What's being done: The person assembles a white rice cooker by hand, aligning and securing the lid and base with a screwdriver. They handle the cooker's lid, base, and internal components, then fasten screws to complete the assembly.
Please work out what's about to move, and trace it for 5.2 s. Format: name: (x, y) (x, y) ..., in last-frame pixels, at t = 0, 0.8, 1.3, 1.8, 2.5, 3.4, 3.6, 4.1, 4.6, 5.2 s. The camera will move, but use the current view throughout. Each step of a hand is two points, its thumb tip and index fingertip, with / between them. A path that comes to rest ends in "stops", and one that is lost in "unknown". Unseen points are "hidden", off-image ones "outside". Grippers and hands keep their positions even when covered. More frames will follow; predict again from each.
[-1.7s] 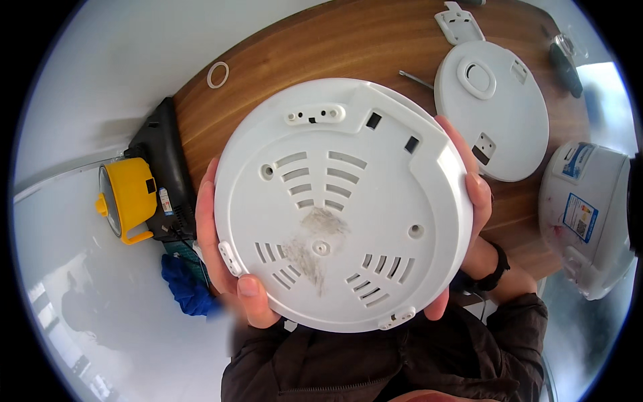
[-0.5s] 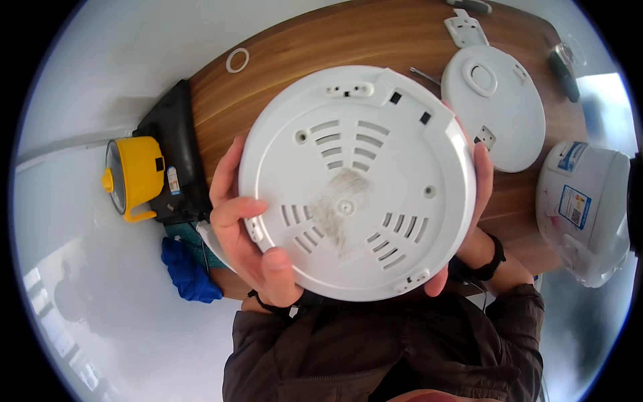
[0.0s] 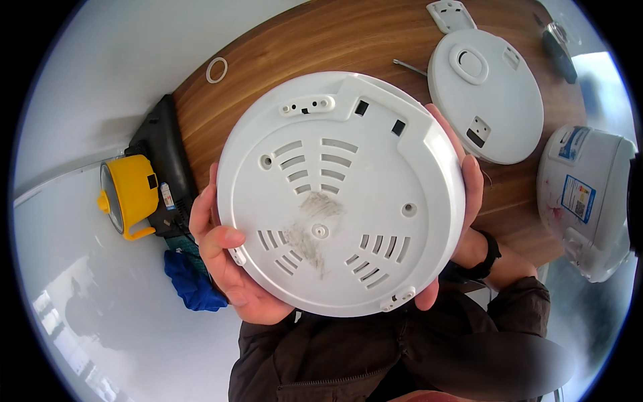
white rice cooker body without lid: (341, 194) (334, 190) (317, 198) (306, 200) (300, 199) (300, 201) (300, 201) (295, 204) stops
white oval cooker lid: (486, 95) (486, 95) (494, 81) (501, 85) (530, 79) (535, 100) stops
stars-and-stripes screwdriver: (411, 67) (411, 67) (411, 67) (411, 67) (411, 67) (411, 67) (411, 67) (411, 67) (436, 73) (459, 80)
small metal screw: hidden hidden hidden hidden hidden hidden hidden (465, 132) (345, 188) (236, 153)
left hand: (227, 301)/(242, 230) (212, 249)/(205, 199) (198, 230)/(199, 181) (205, 207)/(209, 140) (202, 187)/(213, 124) (202, 188)/(210, 126) (199, 188)/(210, 126) (189, 207)/(158, 143) (329, 226)/(316, 199) (205, 171)/(202, 138)
right hand: (414, 299)/(470, 128) (453, 236)/(474, 95) (451, 117)/(462, 85) (470, 112)/(483, 62) (497, 93)/(492, 52) (470, 110)/(471, 89) (453, 117)/(447, 111) (465, 129)/(465, 125) (398, 169)/(380, 155) (469, 101)/(476, 85)

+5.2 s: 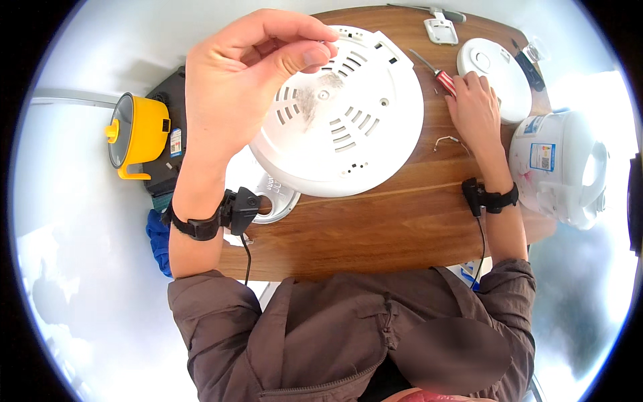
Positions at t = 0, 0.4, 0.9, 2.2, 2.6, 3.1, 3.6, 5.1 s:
stars-and-stripes screwdriver: (445, 81) (482, 73) (481, 82) (467, 48) (423, 55) (418, 45) (426, 52) (433, 49)
small metal screw: (329, 43) (292, 17) (359, 27) (401, 97) (389, 102) hidden hidden hidden
left hand: (304, 47)/(310, 30) (283, 20)/(284, 11) (340, 38)/(348, 19) (393, 100)/(396, 89) (382, 105)/(385, 94) (364, 91)/(376, 82) (352, 188)/(349, 121) (355, 174)/(351, 120)
right hand: (452, 96)/(458, 85) (476, 90)/(482, 74) (491, 112)/(503, 80) (519, 97)/(508, 38) (474, 110)/(440, 59) (486, 117)/(451, 60) (491, 116)/(453, 55) (501, 127)/(454, 38)

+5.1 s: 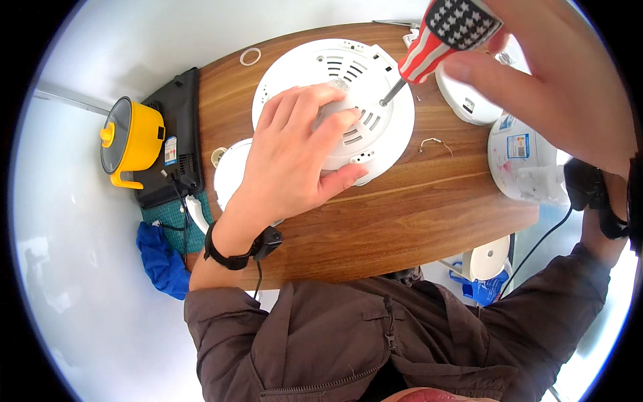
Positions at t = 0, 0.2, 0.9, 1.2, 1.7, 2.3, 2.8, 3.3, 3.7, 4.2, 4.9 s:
stars-and-stripes screwdriver: (426, 54) (431, 61) (405, 58) (403, 59) (402, 54) (405, 57) (428, 54) (446, 120) (452, 141) (452, 156) (442, 125)
small metal screw: hidden hidden hidden hidden hidden hidden hidden (381, 109) (408, 146) (406, 158) (396, 119)
left hand: (357, 166)/(353, 118) (359, 164)/(355, 117) (351, 161)/(353, 117) (348, 161)/(353, 117) (348, 160)/(356, 117) (349, 157)/(357, 117) (349, 158)/(354, 117) (274, 100)/(267, 82) (291, 141)/(264, 82) (288, 157)/(258, 91) (242, 100)/(269, 74)
right hand: (481, 100)/(445, 44) (480, 105)/(446, 47) outside outside outside outside outside (405, 75)/(402, 65) (412, 148)/(420, 91) (412, 162)/(422, 105) (414, 105)/(414, 76)

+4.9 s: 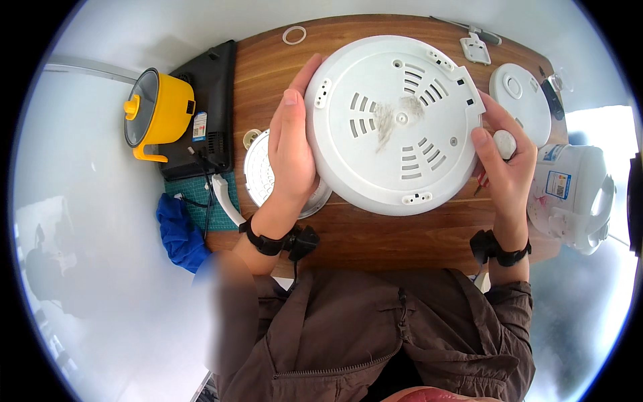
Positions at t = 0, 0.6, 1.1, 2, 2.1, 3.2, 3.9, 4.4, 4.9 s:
white rice cooker body without lid: (393, 126) (392, 121) (388, 118) (378, 114) (379, 106) (397, 94) (387, 86) (387, 83) (389, 88)
stars-and-stripes screwdriver: (496, 156) (482, 158) (470, 174) (503, 165) (506, 167) (507, 143) (494, 118) (497, 146) (445, 182)
small metal screw: (453, 141) (450, 129) (444, 123) hidden hidden hidden hidden hidden hidden
left hand: (286, 91)/(318, 62) (294, 98)/(312, 58) (352, 204)/(297, 93) (290, 110)/(305, 75) (279, 98)/(313, 78) (330, 138)/(338, 117) (322, 131)/(319, 99) (330, 145)/(316, 106) (375, 161)/(316, 102)
right hand: (473, 129)/(476, 94) (473, 122)/(473, 89) (449, 181)/(460, 113) (464, 170)/(479, 105) (463, 174)/(480, 103) (468, 79)/(467, 62) (449, 43)/(452, 53) (491, 88)/(475, 87) (414, 180)/(416, 160)

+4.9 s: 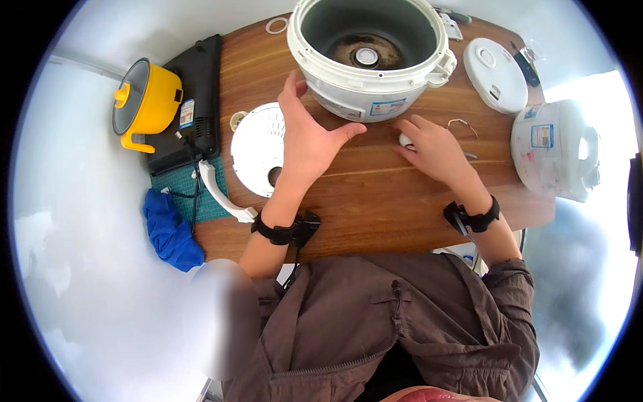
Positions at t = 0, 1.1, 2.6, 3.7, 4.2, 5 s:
white rice cooker body without lid: (369, 58) (352, 53) (357, 53) hidden (354, 54) (353, 55)
stars-and-stripes screwdriver: (432, 148) (418, 143) (420, 144) (433, 142) stops
left hand: (361, 127)/(301, 75) (344, 110)/(295, 73) (347, 107)/(294, 68) unknown
right hand: (401, 148)/(401, 128) (394, 158)/(387, 132) (391, 153)/(387, 130) (401, 126)/(413, 89) (401, 126)/(413, 89) (406, 122)/(417, 91)

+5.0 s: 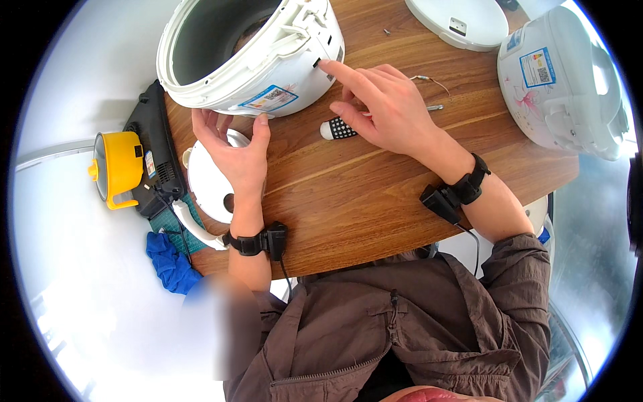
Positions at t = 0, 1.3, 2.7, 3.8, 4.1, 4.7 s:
white rice cooker body without lid: (252, 55) (251, 58) (253, 59) (248, 56) (247, 43) (239, 45)
left hand: (264, 115)/(201, 100) (268, 116)/(203, 100) (273, 115)/(207, 96) (267, 116)/(206, 98) (263, 114)/(206, 93) (230, 122)/(203, 104)
right hand: (334, 106)/(324, 65) (342, 99)/(327, 65) (349, 85)/(342, 60) (353, 65)/(351, 39) outside outside

